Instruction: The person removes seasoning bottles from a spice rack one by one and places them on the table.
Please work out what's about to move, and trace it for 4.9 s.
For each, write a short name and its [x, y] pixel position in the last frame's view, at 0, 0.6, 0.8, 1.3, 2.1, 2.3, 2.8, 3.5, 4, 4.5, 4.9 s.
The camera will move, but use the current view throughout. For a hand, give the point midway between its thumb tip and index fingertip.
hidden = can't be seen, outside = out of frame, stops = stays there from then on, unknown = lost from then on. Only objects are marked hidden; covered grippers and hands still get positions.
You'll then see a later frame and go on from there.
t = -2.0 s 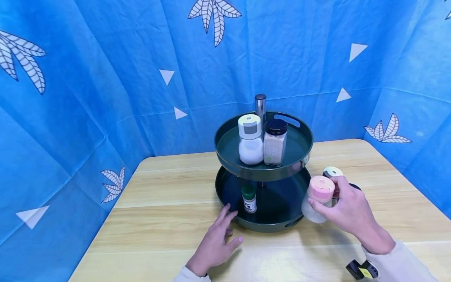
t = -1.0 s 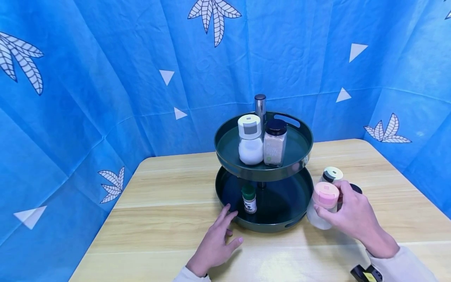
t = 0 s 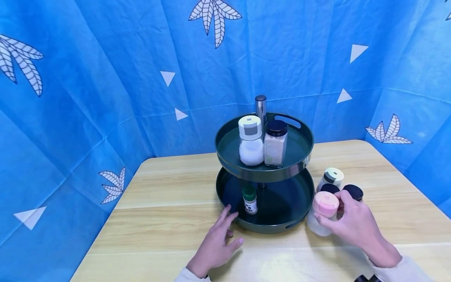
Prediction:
left hand: [238, 226] [238, 226] [238, 226] [238, 226] [238, 226] [238, 226] [238, 226] [238, 226] [238, 226] [238, 225] [237, 205]
right hand: [324, 211] [322, 214] [322, 215] [321, 215] [320, 213] [320, 212] [323, 210] [313, 198] [283, 214] [278, 222] [280, 226]

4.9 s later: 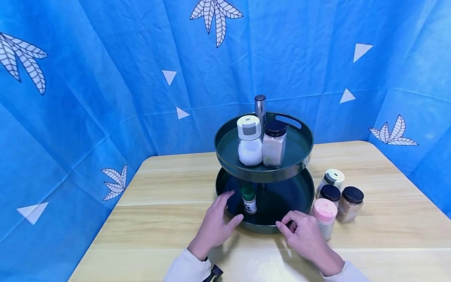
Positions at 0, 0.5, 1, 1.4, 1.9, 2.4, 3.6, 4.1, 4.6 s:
small green-capped spice bottle: [249, 201] [250, 201] [250, 201] [249, 201] [249, 200] [246, 199] [239, 194] [233, 191] [228, 188]
left hand: [236, 204] [246, 193] [248, 194] [248, 194] [247, 192] [245, 190] [238, 186] [232, 182] [226, 180]

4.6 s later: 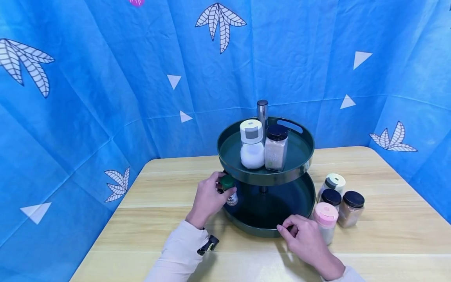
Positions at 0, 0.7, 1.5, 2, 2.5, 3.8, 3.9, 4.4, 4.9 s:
small green-capped spice bottle: [230, 190] [224, 188] [211, 184] [206, 183] [205, 185] [204, 193] stops
left hand: [228, 183] [222, 180] [209, 176] [203, 177] [202, 179] [200, 186] [200, 186] [201, 186] [196, 180]
right hand: [278, 230] [278, 230] [278, 230] [278, 230] [278, 231] [279, 231] [279, 231] [276, 230] [260, 240]

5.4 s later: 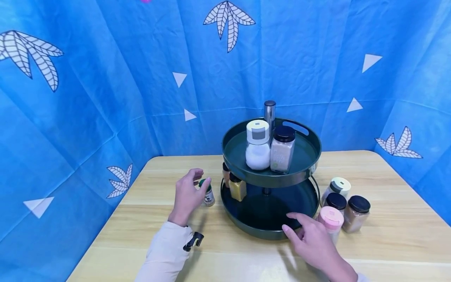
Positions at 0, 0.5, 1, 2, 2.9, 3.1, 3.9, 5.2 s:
small black-lidded jar of brown spice: [228, 175] [238, 205] [250, 212] [249, 211] [250, 211] [250, 211] [249, 210] [243, 203]
small black-lidded jar of yellow spice: [237, 186] [257, 206] [269, 209] stops
left hand: [203, 176] [214, 181] [235, 195] [251, 208] [252, 209] [252, 208] [250, 205] [243, 196]
right hand: [282, 223] [277, 234] [280, 238] stops

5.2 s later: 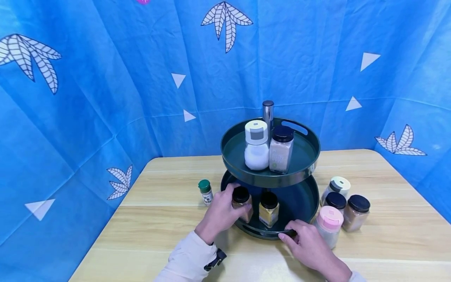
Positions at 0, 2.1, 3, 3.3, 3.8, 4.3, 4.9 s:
small black-lidded jar of brown spice: [242, 204] [233, 193] [223, 193] [220, 193] [216, 195] [214, 195] [210, 197]
left hand: [242, 196] [233, 186] [223, 185] [220, 185] [215, 186] [213, 187] [210, 189]

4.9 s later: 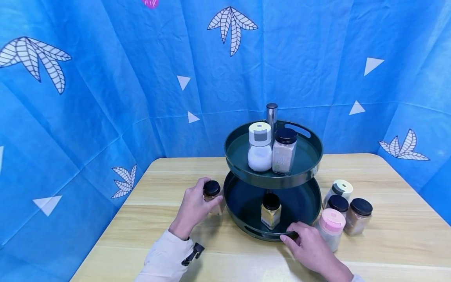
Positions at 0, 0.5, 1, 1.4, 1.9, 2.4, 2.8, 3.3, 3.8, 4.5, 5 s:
left hand: [213, 189] [212, 192] [213, 193] [214, 195] [215, 196] [215, 195] [215, 196] [215, 196] [215, 197] [216, 194] [240, 193]

